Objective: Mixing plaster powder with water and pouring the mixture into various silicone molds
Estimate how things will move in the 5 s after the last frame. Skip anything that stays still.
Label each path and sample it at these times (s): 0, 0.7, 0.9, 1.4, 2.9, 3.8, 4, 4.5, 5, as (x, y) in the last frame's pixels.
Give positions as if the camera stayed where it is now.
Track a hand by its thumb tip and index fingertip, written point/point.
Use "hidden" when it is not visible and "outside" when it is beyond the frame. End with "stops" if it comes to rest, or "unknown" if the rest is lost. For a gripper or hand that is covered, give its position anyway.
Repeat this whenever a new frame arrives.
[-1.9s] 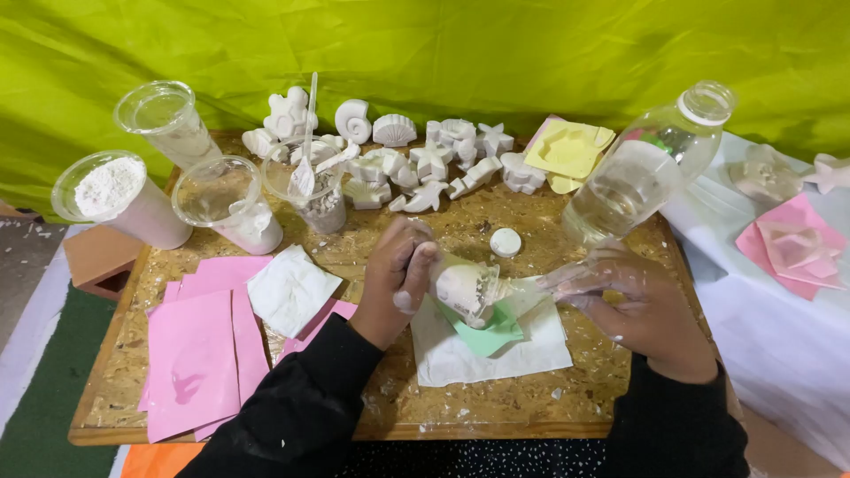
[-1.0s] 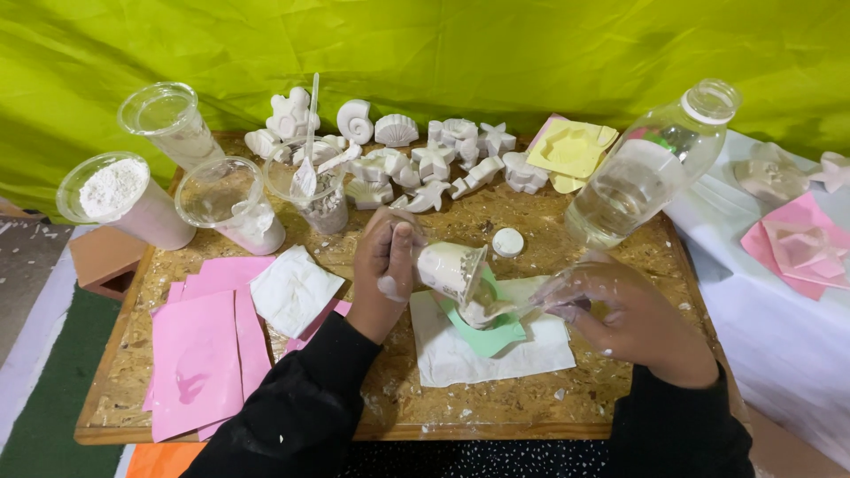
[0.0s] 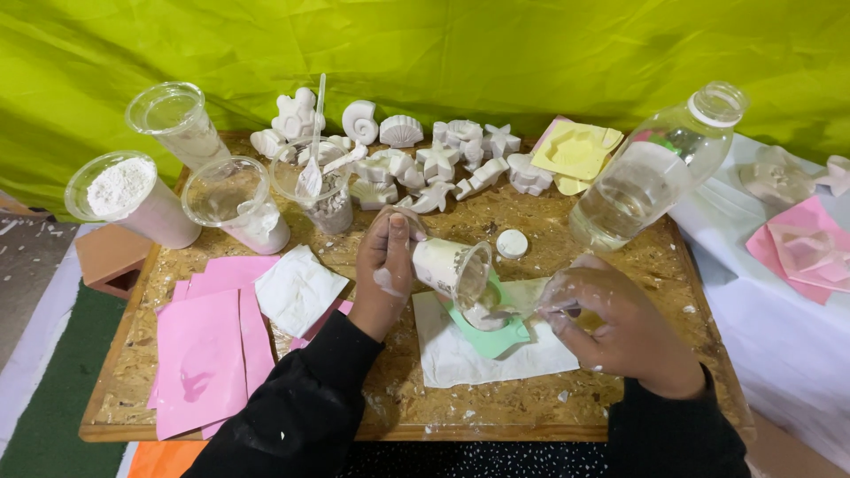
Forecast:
small clear plastic cup of plaster mix: (452, 267) (450, 269) (448, 269) (449, 269) (458, 294) (464, 298) (465, 293) (457, 279) (462, 283)
wooden stirring stick: (515, 311) (510, 299) (508, 299) (509, 299) (487, 312) hidden hidden (514, 307) (514, 306)
left hand: (394, 215)/(420, 243) (395, 215)/(421, 243) (391, 214)/(420, 240) (393, 212)/(421, 239) (400, 219)/(438, 259) (412, 231)/(441, 265) (412, 235)/(437, 263) (402, 229)/(425, 253) (411, 238)/(433, 259)
right hand: (545, 313)/(545, 318) (539, 314)/(534, 316) (536, 310)/(532, 310) (540, 308)/(536, 311) (515, 344)/(503, 333) (508, 332)/(498, 330) (518, 327)/(507, 329) (571, 321)/(553, 322) (558, 324)/(546, 319)

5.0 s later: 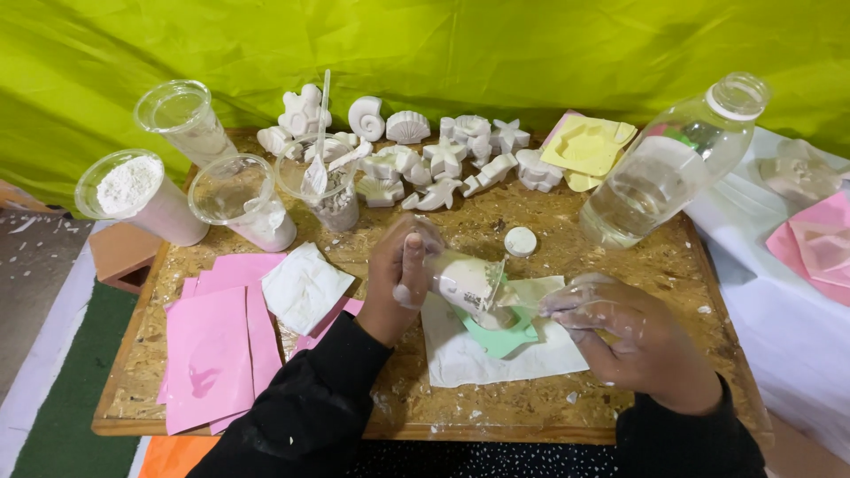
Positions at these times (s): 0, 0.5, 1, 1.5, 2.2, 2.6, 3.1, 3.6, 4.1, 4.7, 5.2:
small clear plastic cup of plaster mix: (467, 281) (451, 258) (434, 215) (433, 228) (467, 261) (421, 223) stops
wooden stirring stick: (521, 305) (527, 305) (520, 305) (513, 305) (523, 277) (547, 314) stops
left hand: (415, 236)/(438, 257) (387, 213)/(421, 232) (427, 248)/(433, 198) (461, 254)/(455, 218) (474, 303)/(477, 237) (441, 259)/(421, 209) (413, 280)/(388, 279) (453, 295)/(449, 292) (448, 311)/(440, 309) (439, 320)/(432, 320) (443, 320)/(435, 320)
right hand: (566, 325)/(554, 319) (565, 320)/(560, 313) (550, 321)/(546, 309) (536, 326)/(532, 313) (569, 313)/(568, 307) (570, 262)/(570, 237) (536, 310)/(523, 273) (527, 313)/(513, 273) (525, 308)/(515, 276) (524, 306)/(516, 277) (525, 305)/(524, 278)

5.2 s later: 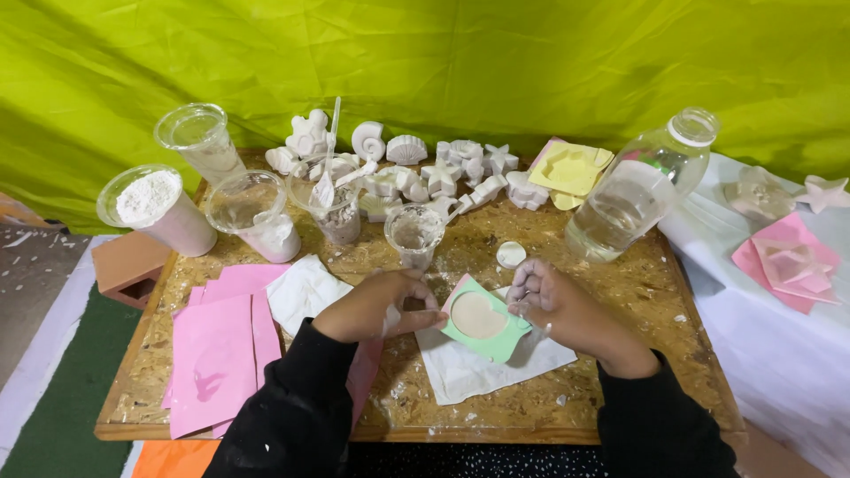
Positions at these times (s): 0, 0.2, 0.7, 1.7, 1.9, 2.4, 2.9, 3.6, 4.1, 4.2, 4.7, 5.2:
pink paper sheet with wet stain: (212, 365) (212, 365) (212, 365) (212, 365) (212, 365) (212, 365) (212, 365) (222, 357) (181, 342) (185, 312) (513, 366) (588, 418)
left hand: (440, 323)/(432, 324) (438, 322)/(431, 326) (440, 323)/(434, 325) (438, 328)/(431, 322) (441, 326)/(430, 320) (436, 318)/(426, 321) (352, 315)/(353, 317) (236, 352)/(179, 342) (122, 349)/(122, 371) (126, 352)/(129, 355) (449, 366)/(454, 368) (433, 346)/(429, 327)
right hand: (515, 311)/(514, 286) (520, 312)/(514, 285) (515, 315)/(514, 293) (525, 316)/(514, 294) (532, 316)/(517, 289) (513, 374)/(499, 353) (551, 332)/(546, 314) (550, 325)/(549, 289) (563, 323)/(564, 289) (571, 325)/(576, 292) (525, 398)/(503, 378) (610, 430)/(579, 414)

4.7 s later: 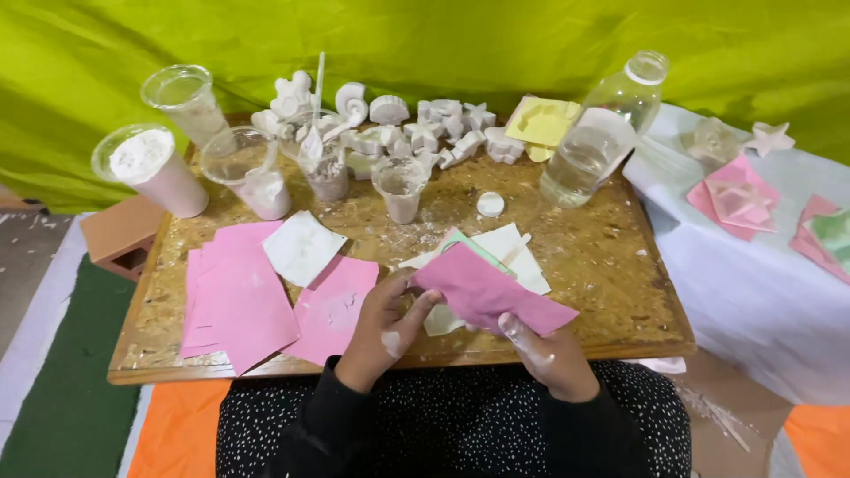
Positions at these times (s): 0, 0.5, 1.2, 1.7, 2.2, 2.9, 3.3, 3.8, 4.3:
pink paper sheet with wet stain: (493, 291) (560, 338) (536, 335) (585, 251) (502, 387) (512, 370) (511, 379) (571, 251) (517, 306)
left hand: (437, 292)/(441, 296) (422, 279)/(418, 264) (425, 287)/(424, 265) (428, 287)/(425, 273) (418, 301)/(425, 270) (426, 293)/(427, 270) stops
right hand: (503, 314)/(485, 305) (579, 345)/(552, 335) (539, 324)/(511, 319) (570, 283)/(561, 253) (540, 404)/(487, 383) (534, 384)/(496, 359) (542, 305)/(532, 272) (586, 271)/(571, 263) (532, 333)/(492, 316)

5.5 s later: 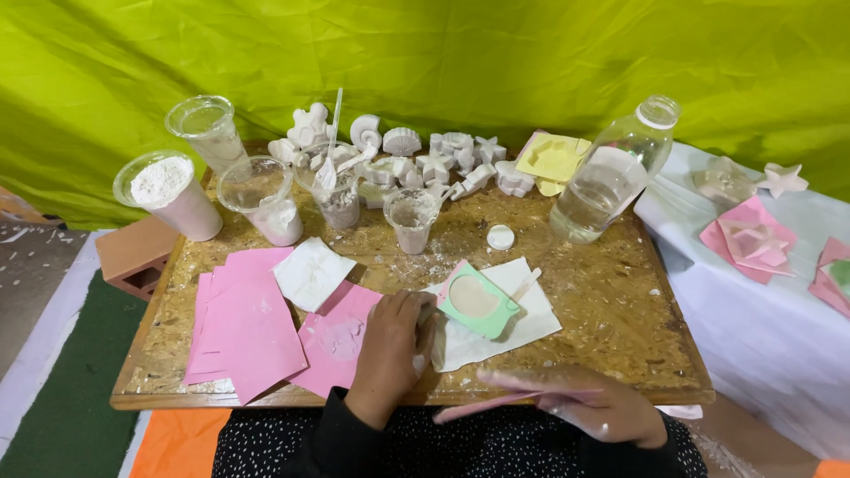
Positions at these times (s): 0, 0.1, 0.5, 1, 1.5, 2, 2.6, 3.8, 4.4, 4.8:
pink paper sheet with wet stain: (511, 401) (583, 325) (563, 346) (537, 328) (478, 446) (531, 314) (451, 412) (495, 417) (567, 303) (544, 312)
left hand: (433, 321)/(434, 303) (424, 335)/(428, 306) (434, 320)/(434, 301) (425, 343)/(429, 303) (428, 337)/(430, 297) (425, 333)/(430, 302) (434, 329)/(430, 297) (427, 333)/(431, 307) (433, 323)/(428, 308) (428, 331)/(425, 312)
right hand: (540, 403)/(493, 376) (569, 328)/(548, 320) (578, 338)/(556, 351) (536, 356)/(512, 320) (520, 442)/(465, 424) (560, 317)/(561, 273) (491, 435)/(434, 417) (539, 418)/(518, 381) (574, 335)/(576, 294) (563, 330)/(545, 370)

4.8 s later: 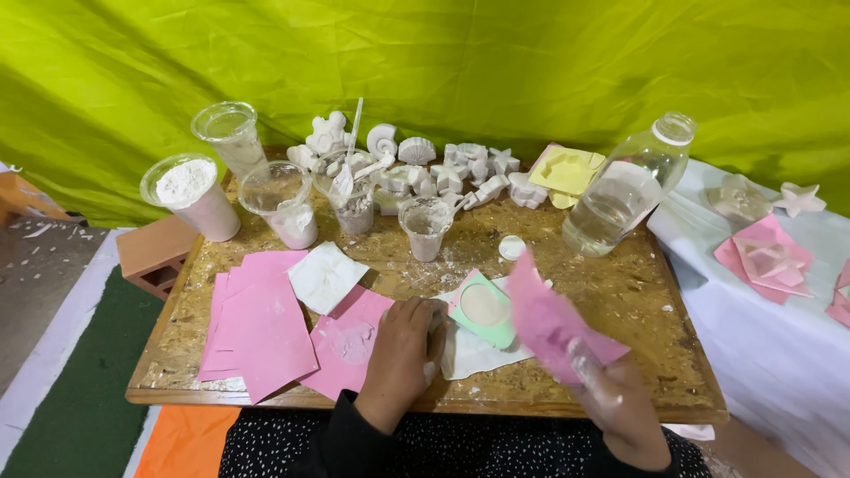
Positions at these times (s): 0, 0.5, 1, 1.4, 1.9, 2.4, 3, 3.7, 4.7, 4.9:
pink paper sheet with wet stain: (555, 321) (522, 433) (536, 309) (587, 286) (551, 363) (541, 462) (600, 315) (557, 302) (624, 292) (611, 298)
right hand: (574, 339)/(555, 379) (581, 441)/(515, 404) (567, 343)/(569, 321) (602, 322)/(579, 317) (555, 381)/(535, 335) outside/(503, 433) (600, 333)/(573, 348) (582, 340)/(557, 343) (650, 308)/(672, 286) (625, 311)/(707, 282)

